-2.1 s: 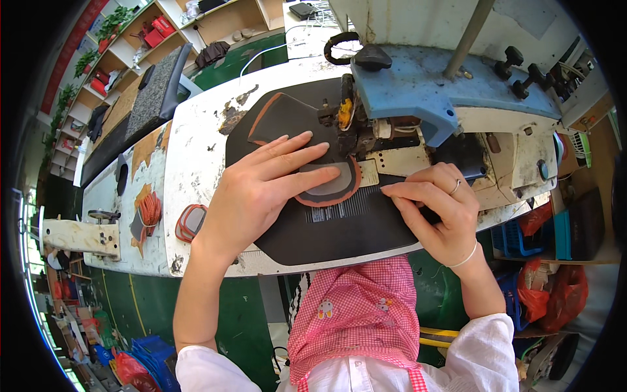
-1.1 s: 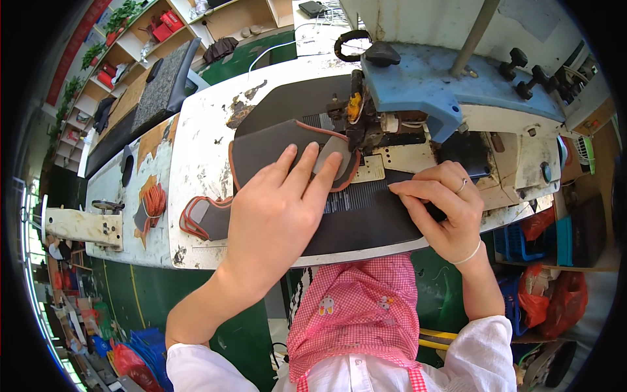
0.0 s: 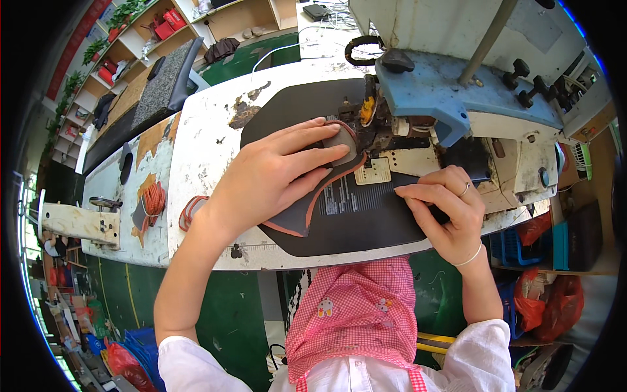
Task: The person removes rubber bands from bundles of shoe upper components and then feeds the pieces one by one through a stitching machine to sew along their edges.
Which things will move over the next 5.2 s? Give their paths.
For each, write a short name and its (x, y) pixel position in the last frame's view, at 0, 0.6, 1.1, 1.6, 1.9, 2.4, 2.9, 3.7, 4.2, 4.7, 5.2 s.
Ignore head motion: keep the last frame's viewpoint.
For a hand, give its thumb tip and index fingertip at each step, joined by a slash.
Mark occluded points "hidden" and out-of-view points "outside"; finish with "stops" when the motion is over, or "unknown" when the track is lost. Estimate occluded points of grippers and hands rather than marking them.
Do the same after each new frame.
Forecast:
gray shoe upper piece with orange trim: (309, 181) (357, 200) (339, 192) (206, 217) stops
gray shoe upper piece with orange trim: hidden hidden hidden hidden (358, 271) (339, 214) (334, 187) (326, 169) (321, 148) (315, 137) (306, 138)
left hand: (316, 173)/(342, 149) (352, 209)/(348, 167) (320, 143)/(300, 125) (279, 219)/(262, 190) (333, 281)/(338, 254) (355, 260)/(364, 218) (332, 219)/(366, 189) (320, 205)/(356, 181) (311, 185)/(346, 169) (306, 172)/(341, 152) (303, 172)/(339, 146)
right hand: (409, 200)/(407, 190) (411, 199)/(408, 189) (363, 263)/(358, 254) (388, 217)/(388, 202) (388, 271)/(390, 259) (389, 214)/(389, 208) (392, 200)/(387, 185) (410, 211)/(402, 197) stops

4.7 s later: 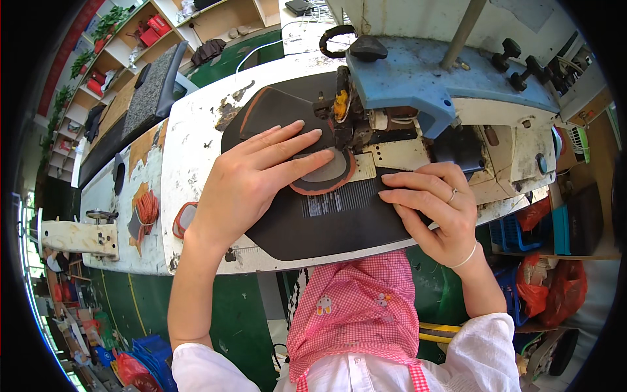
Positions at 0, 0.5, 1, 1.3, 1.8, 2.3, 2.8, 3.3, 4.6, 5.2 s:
gray shoe upper piece with orange trim: (297, 135) (288, 138) (283, 161) (286, 181) (294, 189) (339, 203) (332, 188) (197, 225) stops
left hand: (289, 172)/(323, 149) (286, 173)/(320, 144) (286, 191)/(315, 155) (289, 166)/(324, 158) (295, 169)/(325, 146) (329, 199)/(328, 159) (323, 153)/(308, 89) (205, 207)/(176, 187) (318, 225)/(354, 192) (315, 214)/(352, 191)
right hand: (399, 206)/(390, 193) (400, 206)/(392, 193) (402, 208)/(393, 194) (403, 208)/(392, 195) (406, 207)/(394, 193) (405, 208)/(393, 194) (372, 279)/(361, 275) (369, 196)/(374, 179) (395, 202)/(382, 187) (405, 210)/(391, 196)

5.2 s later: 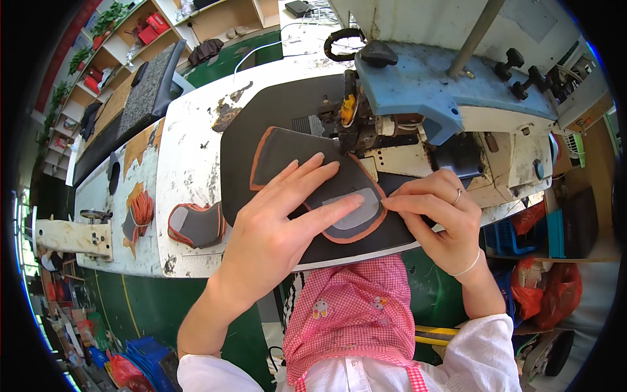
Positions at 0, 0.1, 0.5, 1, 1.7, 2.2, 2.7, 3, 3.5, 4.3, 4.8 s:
gray shoe upper piece with orange trim: (318, 180) (317, 177) (308, 161) (302, 145) (292, 137) (280, 165) (292, 180) (292, 186) (301, 200) (338, 201) (196, 226)
left hand: (314, 218)/(353, 196) (313, 217)/(349, 195) (301, 203)/(336, 183) (294, 185)/(327, 165) (284, 172)/(320, 148) (293, 198)/(322, 162) (298, 178)/(326, 163) (301, 179)/(330, 157) (312, 189)/(328, 154) (309, 166)/(288, 131) (178, 207)/(154, 195)
right hand: (404, 214)/(392, 201) (407, 216)/(395, 205) (407, 215)/(397, 206) (408, 214)/(398, 205) (409, 214)/(399, 205) (411, 216)/(401, 205) (411, 215)/(401, 205) (412, 211)/(402, 205) (411, 211)/(403, 204) (411, 250)/(407, 250) (357, 236)/(353, 222)

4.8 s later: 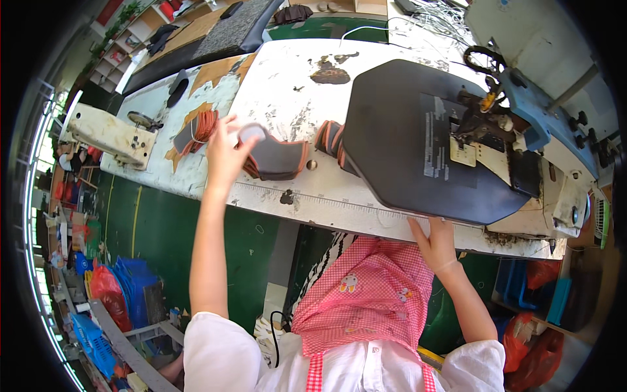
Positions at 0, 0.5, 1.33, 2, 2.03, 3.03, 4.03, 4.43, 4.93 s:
gray shoe upper piece with orange trim: hidden (419, 214) (417, 145) (433, 109) (434, 109) (421, 104) (404, 117) (404, 121) (408, 151)
left hand: (258, 130)/(239, 110) (397, 197)/(401, 162) (414, 194)/(442, 179) (412, 145)/(442, 141) (412, 144)/(442, 141) (409, 139)/(437, 129) (415, 138)/(446, 138) (414, 138)/(446, 130) (428, 162)/(444, 132)
right hand: (414, 223)/(415, 209) (441, 214)/(446, 204) (468, 197)/(470, 183) (461, 169)/(465, 162) (461, 171)/(466, 164) (473, 189)/(478, 181) unknown

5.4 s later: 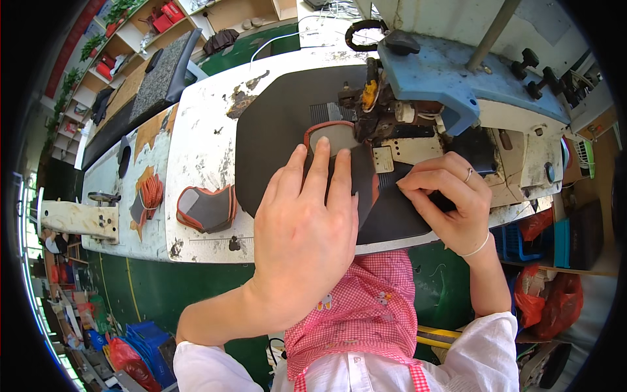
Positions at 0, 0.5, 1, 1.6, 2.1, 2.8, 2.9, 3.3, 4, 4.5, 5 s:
gray shoe upper piece with orange trim: (335, 181) (322, 173) (316, 148) (242, 275) (300, 305) (309, 305) (308, 304) (209, 213) (200, 215) stops
gray shoe upper piece with orange trim: hidden hidden hidden hidden hidden hidden hidden hidden hidden (324, 259) (319, 186)
left hand: (343, 199)/(340, 154) (348, 183)/(339, 138) (339, 147)/(332, 106) (244, 277)/(247, 230) (309, 282)/(307, 270) (315, 275)/(315, 268) (321, 281)/(319, 271) (205, 194)/(198, 173) (348, 233)/(354, 217) (312, 270)/(322, 261) (300, 207)/(324, 196)
right hand: (411, 190)/(409, 182) (413, 191)/(413, 184) (414, 186)/(413, 180) (362, 283)/(346, 269) (326, 271)/(322, 258) (335, 275)/(331, 269) (336, 273)/(332, 268) (368, 242)/(367, 243) (399, 214)/(400, 204) (422, 221)/(423, 215) (394, 219)/(388, 208)

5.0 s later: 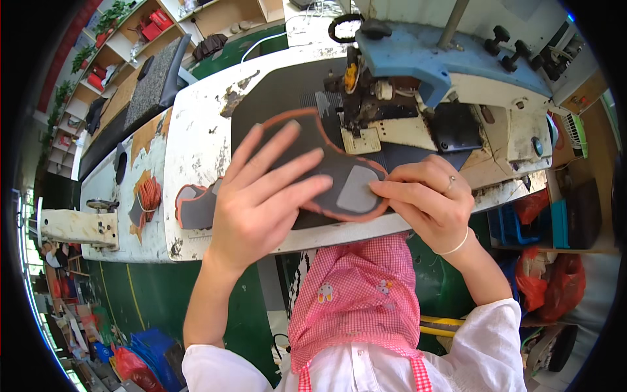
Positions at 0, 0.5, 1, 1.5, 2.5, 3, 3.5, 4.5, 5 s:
gray shoe upper piece with orange trim: (313, 169) (316, 115) (323, 103) (319, 96) (293, 130) (292, 131) (297, 154) (325, 139) (273, 120)
left hand: (297, 191)/(319, 177) (307, 163)/(329, 143) (308, 145)/(339, 129) (302, 134)/(335, 119) (308, 151)/(333, 140) (308, 149)/(336, 128) (322, 160)/(337, 126) (327, 151)/(326, 114) (267, 130)/(251, 97)
right hand: (388, 198)/(381, 186) (374, 150)/(372, 143) (373, 152)/(373, 145) (398, 160)/(397, 152) (401, 163)/(399, 155) (401, 163)/(400, 155) (401, 162)/(399, 154) (403, 161)/(400, 153) (412, 193)/(411, 190)

